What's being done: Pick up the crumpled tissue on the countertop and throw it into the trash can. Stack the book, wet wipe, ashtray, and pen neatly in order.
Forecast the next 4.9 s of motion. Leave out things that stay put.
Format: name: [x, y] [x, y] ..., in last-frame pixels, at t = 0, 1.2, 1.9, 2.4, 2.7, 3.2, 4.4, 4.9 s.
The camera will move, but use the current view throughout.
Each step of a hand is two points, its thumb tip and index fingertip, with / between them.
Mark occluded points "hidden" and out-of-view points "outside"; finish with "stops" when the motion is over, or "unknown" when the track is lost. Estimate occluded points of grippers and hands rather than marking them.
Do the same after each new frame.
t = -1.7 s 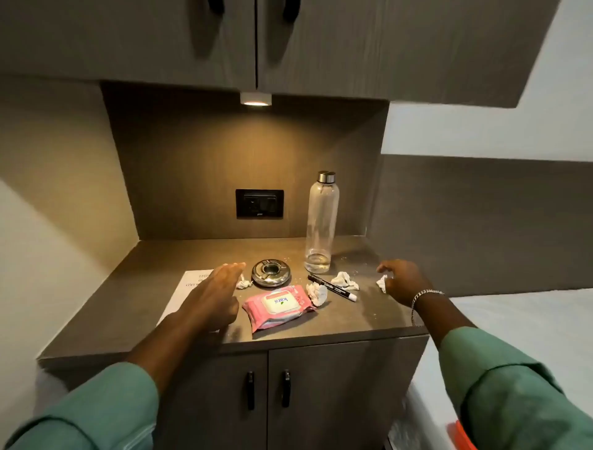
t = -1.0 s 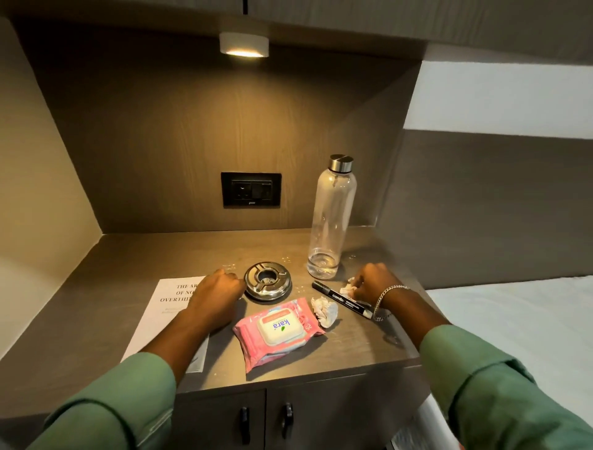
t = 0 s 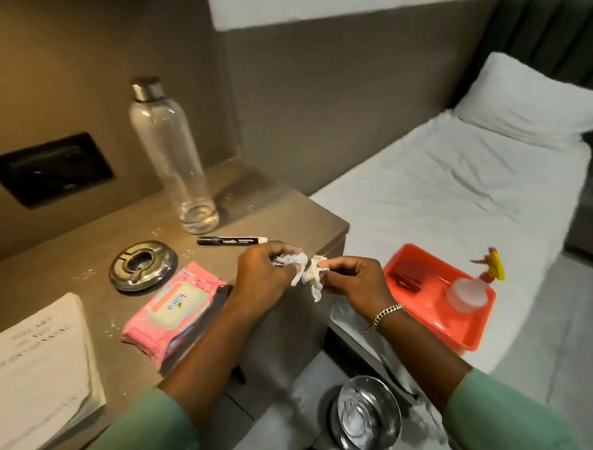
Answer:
white paperback book: [42, 376] [42, 376] [10, 384] outside outside outside stops
pink wet wipes pack: [176, 311] [176, 311] [176, 311] [176, 311] [175, 311] [174, 312] outside outside
left hand: [299, 267]/[302, 256] [300, 317]/[299, 301] outside outside outside [141, 329]/[119, 331] outside [99, 271]/[108, 276]
right hand: [321, 278]/[319, 268] [330, 318]/[327, 313] [36, 378]/[39, 347] outside outside [194, 277]/[204, 274] outside [144, 250]/[148, 246]

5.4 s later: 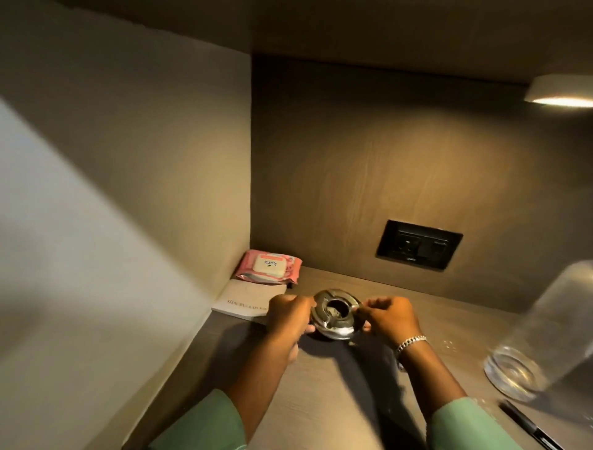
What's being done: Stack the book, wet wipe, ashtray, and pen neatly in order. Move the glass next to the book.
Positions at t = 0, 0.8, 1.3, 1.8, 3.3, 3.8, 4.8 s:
round metal ashtray: [336, 313] [246, 295] stops
black marker pen with white end: [531, 426] [531, 426] [578, 448] [353, 332] [288, 313] stops
clear bottle with metal cap: [549, 329] [549, 329] [549, 329] [549, 329] [502, 272] [337, 234] hidden
left hand: [311, 305]/[316, 306] [360, 365]/[373, 348] [498, 436]/[492, 404] [304, 366]/[298, 332] [464, 275]/[480, 283] [311, 250]/[326, 247] outside
right hand: [353, 312]/[356, 318] [419, 351]/[418, 342] outside [354, 363]/[358, 365] [461, 316]/[484, 294] [322, 270]/[340, 254] outside

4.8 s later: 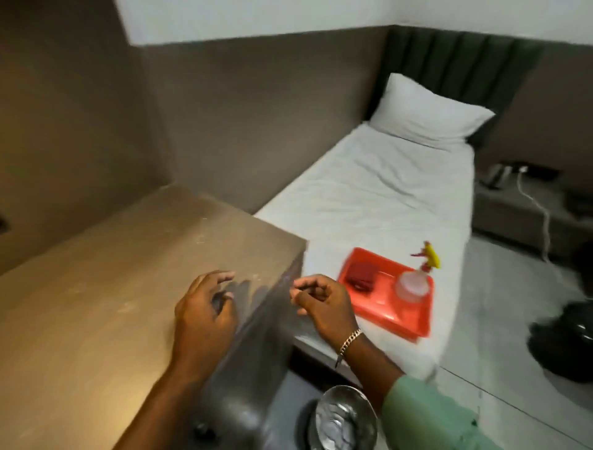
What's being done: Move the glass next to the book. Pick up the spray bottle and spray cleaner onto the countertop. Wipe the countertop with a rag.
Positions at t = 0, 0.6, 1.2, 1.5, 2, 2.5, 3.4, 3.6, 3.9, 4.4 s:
spray bottle with yellow trigger head: [417, 278] [423, 264] [413, 253] [370, 302] [337, 328] [424, 268] [420, 269] [420, 269] hidden hidden
folded red rag: [362, 276] [362, 276] [362, 276] [362, 276] [362, 276] [362, 276] [378, 263] [377, 254] [317, 246] [232, 282]
left hand: [228, 297]/[236, 277] [386, 333]/[377, 303] [347, 285]/[338, 264] [227, 362]/[199, 341] [207, 364]/[176, 348] [373, 293]/[370, 282] [385, 265]/[369, 267] [383, 262]/[368, 260] [328, 253]/[305, 253] [173, 345]/[140, 330]
right hand: [295, 298]/[294, 292] [410, 273]/[423, 263] [383, 263]/[379, 233] [323, 307]/[302, 275] [301, 316]/[281, 277] [413, 264]/[412, 244] [423, 289]/[426, 278] [394, 251]/[387, 244] [327, 238]/[322, 228] [226, 304]/[208, 289]

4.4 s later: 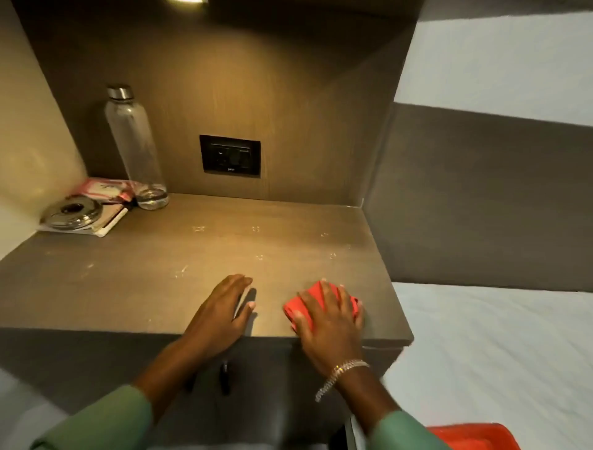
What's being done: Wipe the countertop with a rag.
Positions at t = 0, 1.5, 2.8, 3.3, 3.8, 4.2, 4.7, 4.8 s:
folded red rag: [320, 304] [285, 267] [193, 226] [17, 267] [26, 268] [144, 274] [33, 274] [90, 270]
left hand: [253, 300]/[250, 275] [175, 259]/[163, 234] [209, 234]/[207, 220] [52, 264]/[38, 247] [53, 269]/[44, 248] [162, 282]/[162, 253] [64, 281]/[54, 255] [115, 275]/[108, 248]
right hand: [300, 312]/[303, 293] [284, 271]/[278, 253] [250, 251]/[266, 233] [249, 253]/[269, 237] [247, 250]/[269, 236] [249, 250]/[269, 235] [256, 252]/[269, 235] [254, 251]/[268, 234]

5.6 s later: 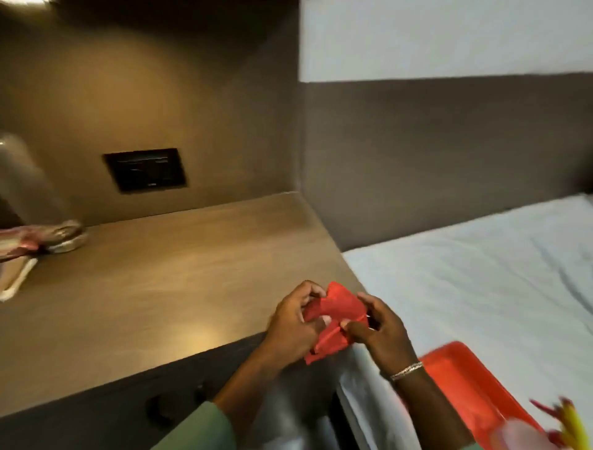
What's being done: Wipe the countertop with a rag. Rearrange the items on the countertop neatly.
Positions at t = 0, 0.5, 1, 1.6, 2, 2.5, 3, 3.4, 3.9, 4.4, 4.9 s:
round metal ashtray: outside outside outside outside outside outside outside outside outside outside [164, 216]
clear bottle with metal cap: [32, 190] [32, 190] [32, 190] [32, 190] [20, 191] [149, 167] [245, 157] [236, 158] stops
folded red rag: [334, 319] [452, 361] hidden hidden hidden hidden hidden hidden hidden hidden hidden
left hand: [327, 322]/[327, 301] [432, 368]/[435, 351] [385, 325]/[396, 316] [20, 250]/[24, 235] outside [96, 151]/[131, 161] [212, 137]/[241, 152] [171, 164]/[179, 166] outside outside [140, 212]/[146, 214]

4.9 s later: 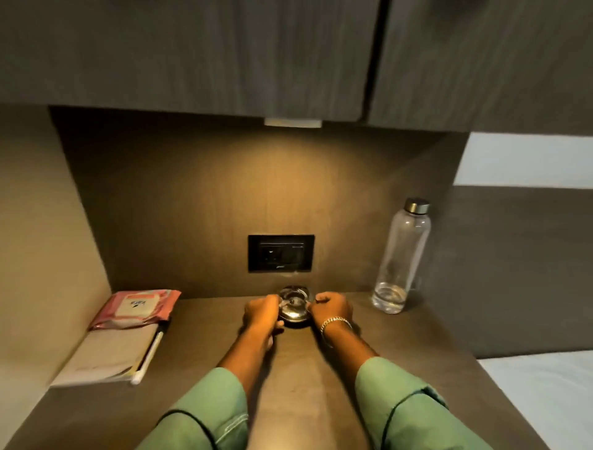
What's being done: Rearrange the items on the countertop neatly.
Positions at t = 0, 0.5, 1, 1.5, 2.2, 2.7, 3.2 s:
white paperback book: [111, 351] [111, 351] [111, 351] [111, 351] [111, 355] [171, 368] [209, 333]
pink wet wipes pack: [137, 307] [137, 307] [137, 307] [137, 307] [147, 309] [138, 317] [159, 311]
round metal ashtray: [295, 304] [311, 305] [327, 305] stops
black marker pen with white end: [149, 354] [149, 354] [140, 363] [260, 305] [252, 318] stops
left hand: [281, 301]/[285, 304] [261, 306]/[263, 295] [99, 370]/[93, 353] [117, 326]/[116, 317] [134, 322]/[134, 297] [147, 325]/[119, 310] [164, 316]/[155, 295]
right hand: [308, 308]/[308, 306] [305, 303]/[308, 295] [134, 359]/[146, 351] [256, 319]/[273, 315] [127, 375]/[132, 375] [207, 416]/[208, 409] [204, 380]/[201, 361]

